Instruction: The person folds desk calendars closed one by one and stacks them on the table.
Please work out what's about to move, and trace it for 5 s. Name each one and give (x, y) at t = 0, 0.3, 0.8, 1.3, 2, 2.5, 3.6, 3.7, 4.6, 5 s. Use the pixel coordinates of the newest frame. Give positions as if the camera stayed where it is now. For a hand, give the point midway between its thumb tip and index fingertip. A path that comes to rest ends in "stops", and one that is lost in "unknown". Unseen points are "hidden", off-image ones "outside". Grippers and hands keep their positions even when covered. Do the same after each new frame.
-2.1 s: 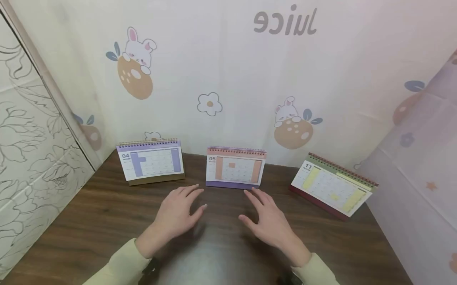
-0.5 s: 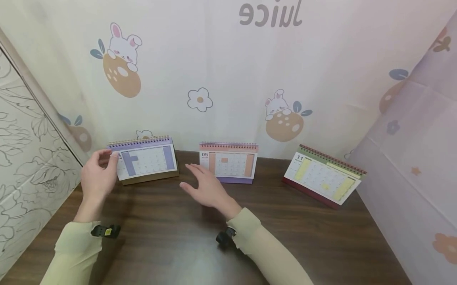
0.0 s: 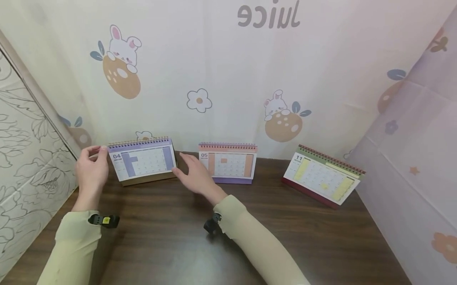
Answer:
right hand: (181, 161) (178, 152) (171, 146) (172, 148) (172, 148) (172, 146) (172, 140) stops

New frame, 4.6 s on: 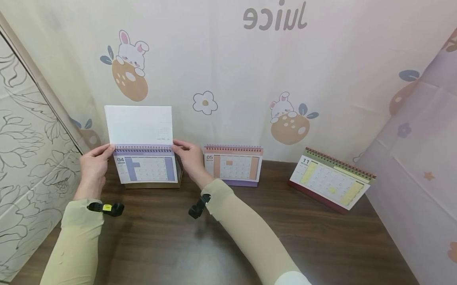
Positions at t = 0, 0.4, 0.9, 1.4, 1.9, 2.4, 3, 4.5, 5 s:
white spiral desk calendar with brown cardboard stand: (146, 158) (145, 158) (144, 161) (141, 165) (142, 169) (145, 169) stops
right hand: (177, 143) (176, 144) (176, 146) (176, 150) (178, 153) (179, 155) (180, 158) (179, 164) (182, 167)

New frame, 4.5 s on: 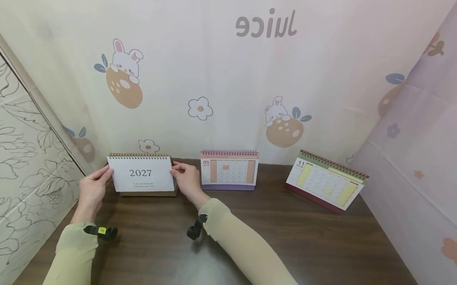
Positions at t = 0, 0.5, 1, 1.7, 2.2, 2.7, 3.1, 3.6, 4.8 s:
white spiral desk calendar with brown cardboard stand: (142, 174) (144, 177) (148, 180) (168, 191) (187, 194) (209, 199) (224, 201) (228, 204) (229, 210)
left hand: (115, 166) (116, 168) (120, 172) (138, 184) (159, 186) (181, 191) (195, 192) (201, 193) (202, 209)
right hand: (175, 170) (178, 172) (185, 174) (206, 186) (227, 191) (250, 193) (264, 197) (269, 200) (269, 214)

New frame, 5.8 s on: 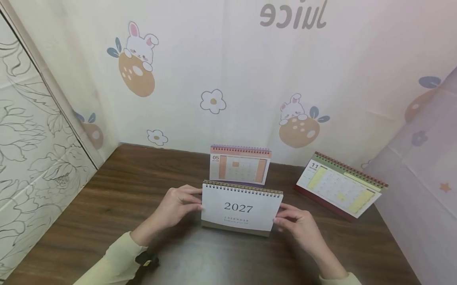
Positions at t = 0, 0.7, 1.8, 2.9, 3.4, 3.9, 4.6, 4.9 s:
white spiral desk calendar with brown cardboard stand: (239, 208) (239, 209) (239, 205) (234, 217) (233, 221) stops
left hand: (210, 208) (208, 209) (209, 197) (213, 203) (213, 207) (213, 208) (216, 208) (221, 215)
right hand: (281, 221) (283, 221) (281, 207) (274, 213) (271, 216) (270, 218) (267, 215) (262, 219)

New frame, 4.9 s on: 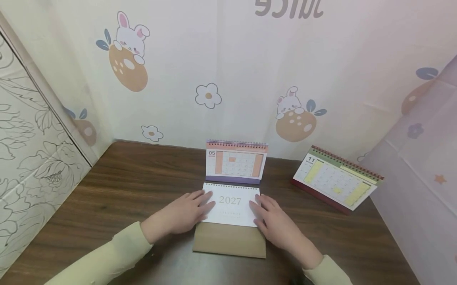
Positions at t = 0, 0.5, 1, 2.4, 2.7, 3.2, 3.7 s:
left hand: (217, 211) (224, 229) (227, 238) (211, 214) (206, 208) stops
right hand: (259, 214) (247, 229) (244, 240) (265, 224) (270, 226) (267, 224) (267, 226)

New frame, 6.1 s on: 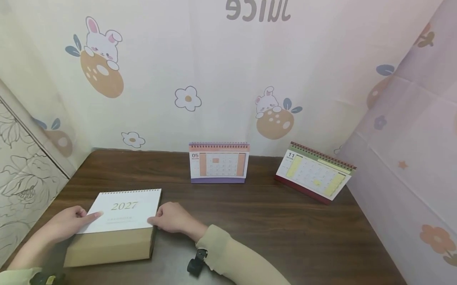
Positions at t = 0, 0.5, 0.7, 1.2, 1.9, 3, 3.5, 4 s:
white spiral desk calendar with brown cardboard stand: (119, 224) (116, 223) (116, 221) (115, 217) (114, 215) (107, 215) stops
left hand: (97, 217) (96, 214) (97, 213) (96, 210) (102, 197) (185, 163) (193, 154) (200, 155)
right hand: (160, 226) (157, 226) (157, 225) (157, 223) (157, 219) (222, 186) (254, 165) (259, 157)

